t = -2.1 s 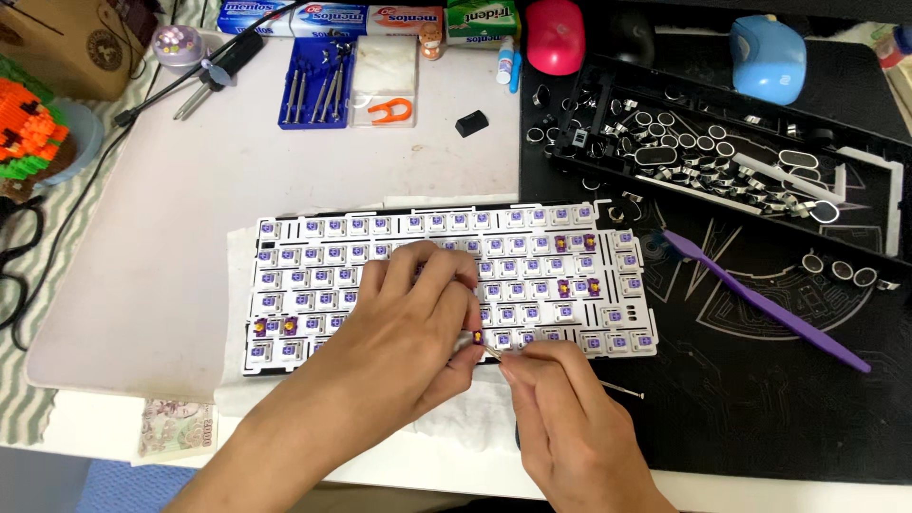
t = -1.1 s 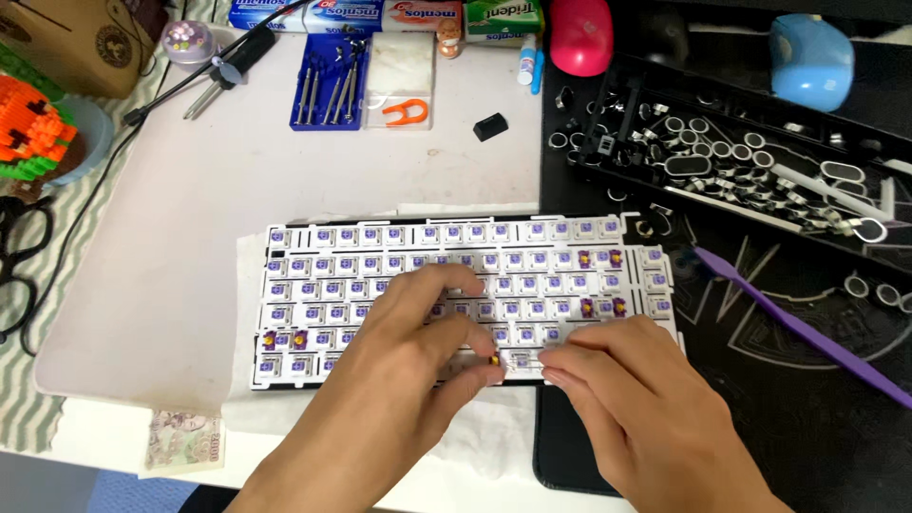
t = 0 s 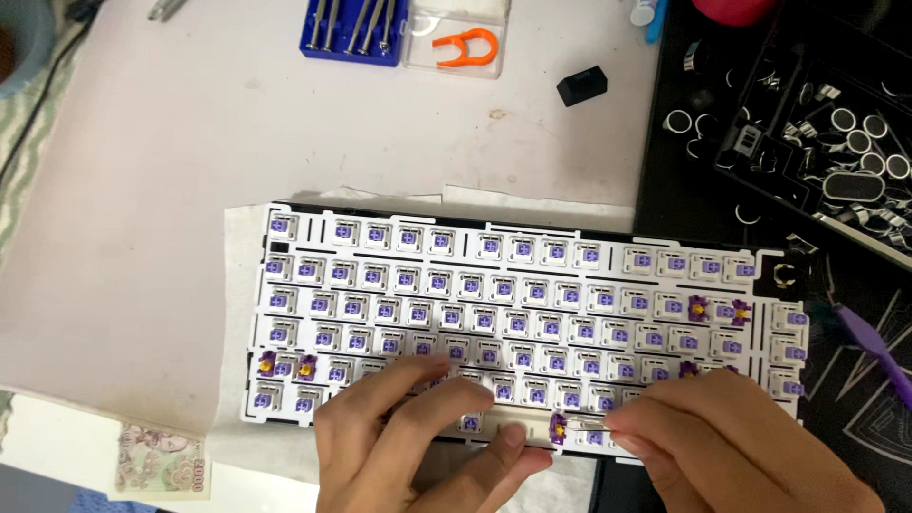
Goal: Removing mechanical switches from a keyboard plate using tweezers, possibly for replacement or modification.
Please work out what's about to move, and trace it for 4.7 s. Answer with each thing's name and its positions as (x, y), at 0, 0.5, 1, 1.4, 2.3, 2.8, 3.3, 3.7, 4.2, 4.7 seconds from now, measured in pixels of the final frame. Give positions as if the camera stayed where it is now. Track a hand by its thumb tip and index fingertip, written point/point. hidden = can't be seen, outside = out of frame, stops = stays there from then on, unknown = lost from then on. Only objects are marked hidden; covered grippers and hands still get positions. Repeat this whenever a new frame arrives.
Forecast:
gold metal tweezers: (590, 423) (590, 422) (589, 420) (594, 426) (602, 418) (590, 418) (593, 423) (593, 426) (613, 436) (587, 444)
left hand: (556, 441)/(521, 439) (546, 432)/(513, 433) (546, 429)/(509, 440) (549, 432)/(515, 439) (590, 426)/(565, 388) (573, 436)/(573, 381) (583, 432)/(579, 399) (593, 448)/(576, 413) (545, 495)/(497, 467) (556, 486)/(535, 442)
right hand: (630, 438)/(616, 416) (630, 431)/(623, 410) (640, 419)/(624, 411) (632, 432)/(624, 414) (635, 414)/(618, 423) (626, 427)/(603, 424) (629, 430)/(610, 432) (629, 438)/(607, 432) (646, 440)/(625, 443) (618, 450)/(611, 441)

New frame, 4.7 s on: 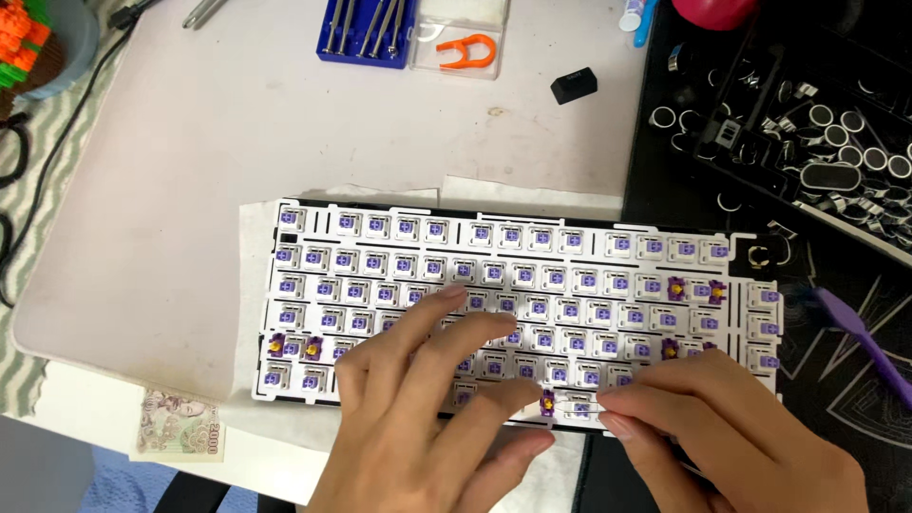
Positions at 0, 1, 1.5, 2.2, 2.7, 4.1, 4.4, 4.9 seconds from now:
left hand: (550, 434)/(531, 399) (549, 394)/(540, 390) (542, 393)/(537, 384) (547, 396)/(534, 387) (541, 406)/(549, 387) (548, 412)/(542, 399) (547, 404)/(535, 397) (554, 407)/(540, 388)
right hand: (610, 411)/(604, 403) (614, 387)/(603, 401) (614, 383)/(601, 399) (616, 388)/(605, 399) stops

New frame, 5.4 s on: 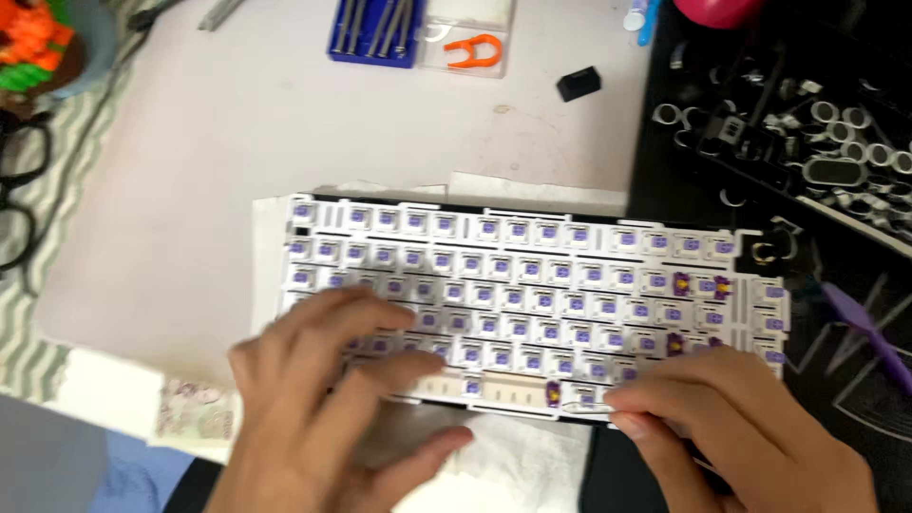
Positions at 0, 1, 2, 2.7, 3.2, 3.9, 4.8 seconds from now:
gold metal tweezers: (590, 408) (392, 386) (399, 382) (395, 382) (399, 383) (396, 387) (583, 466)
purple and yellow stabilizer: (553, 393) hidden hidden hidden hidden hidden (563, 413)
purple and yellow stabilizer: hidden (332, 402) (332, 402) (338, 401) (373, 390) (366, 400) (381, 404)
left hand: (469, 434)/(430, 370) (334, 412)/(332, 392) (346, 429)/(330, 396) (344, 410)/(333, 392) (376, 392)/(351, 365) (365, 393)/(352, 354) (380, 410)/(373, 380)
right hand: (621, 414)/(609, 400) (422, 411)/(415, 386) (432, 390)/(422, 374) (428, 388)/(420, 378) (436, 387)/(420, 372) (433, 388)/(420, 374) (572, 450)/(571, 417)

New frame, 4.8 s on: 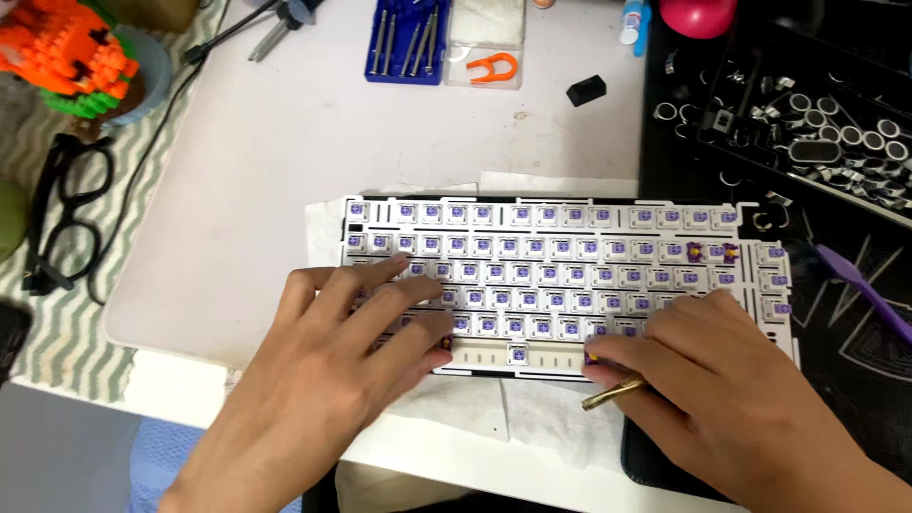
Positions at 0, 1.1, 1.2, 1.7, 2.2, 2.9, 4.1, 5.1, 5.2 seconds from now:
gold metal tweezers: (613, 392) (591, 360) (590, 360) (588, 362) (587, 364) (621, 405) (596, 415) stops
left hand: (444, 350)/(439, 322) (457, 365)/(437, 335) (459, 370)/(436, 337) (448, 341)/(432, 335) (449, 339)/(441, 322) (446, 362)/(446, 336) (382, 387)/(448, 369) (413, 380)/(430, 365) (417, 373)/(429, 366)
right hand: (602, 382)/(598, 353) (603, 369)/(597, 354) (604, 368)/(597, 352) (598, 371)/(593, 356) (602, 374)/(595, 355) (615, 394)/(601, 363) (604, 397)/(604, 380) (601, 390)/(611, 377) (599, 398)/(607, 372)

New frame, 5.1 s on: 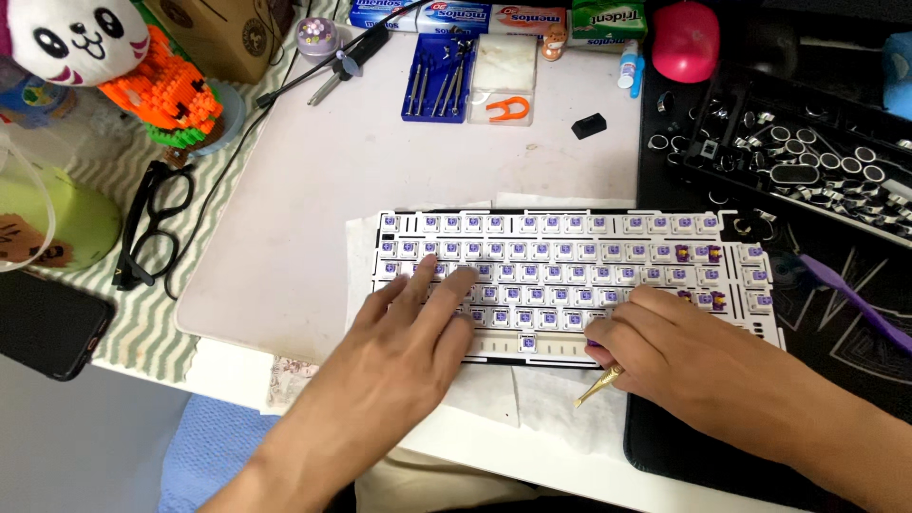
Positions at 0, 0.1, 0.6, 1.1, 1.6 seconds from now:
gold metal tweezers: (598, 383) (599, 382) (597, 380) (598, 382) (625, 370)
left hand: (439, 340)/(454, 331) (443, 333)/(453, 331) (458, 333)/(468, 314) (479, 338)/(468, 322) (472, 330)/(475, 298)
right hand: (600, 363)/(609, 354) (599, 373)/(606, 351) (601, 358)/(617, 352) (602, 367)/(614, 349) (608, 355)/(600, 322)

